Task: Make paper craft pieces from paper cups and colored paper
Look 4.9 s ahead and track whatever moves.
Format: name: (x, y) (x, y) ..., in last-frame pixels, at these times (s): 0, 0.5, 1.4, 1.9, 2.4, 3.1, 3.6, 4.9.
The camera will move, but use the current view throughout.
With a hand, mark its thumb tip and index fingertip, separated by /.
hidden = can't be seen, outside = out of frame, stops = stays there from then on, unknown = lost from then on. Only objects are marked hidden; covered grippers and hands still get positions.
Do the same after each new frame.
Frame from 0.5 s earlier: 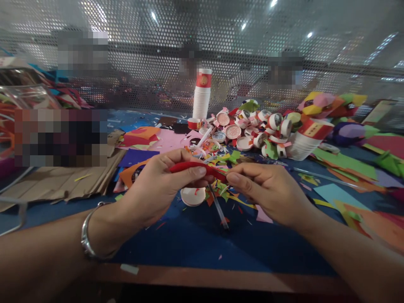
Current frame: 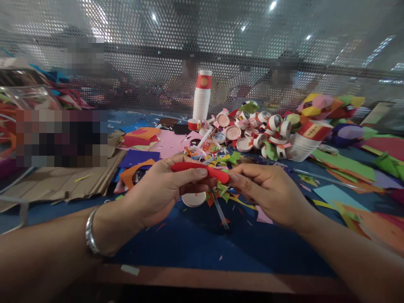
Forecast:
red paper strip: (200, 169) (200, 170) (214, 193) (207, 175) (198, 164) (198, 164) (197, 166) (197, 171)
small metal scissors: hidden hidden (230, 174) (240, 167) (235, 173) (229, 176) stops
left hand: (209, 169)/(209, 171) (212, 171)/(205, 173) (220, 197)/(218, 204) (218, 182)/(215, 186) (213, 169)/(214, 174) (214, 173)/(219, 174) (214, 174)/(219, 175) (216, 179)/(218, 180)
right hand: (226, 175)/(228, 193) (227, 178)/(229, 193) (232, 167)/(227, 175) (230, 175)/(234, 180) (222, 181)/(225, 182) (220, 185)/(217, 185) (220, 185)/(222, 189) (222, 186)/(224, 194)

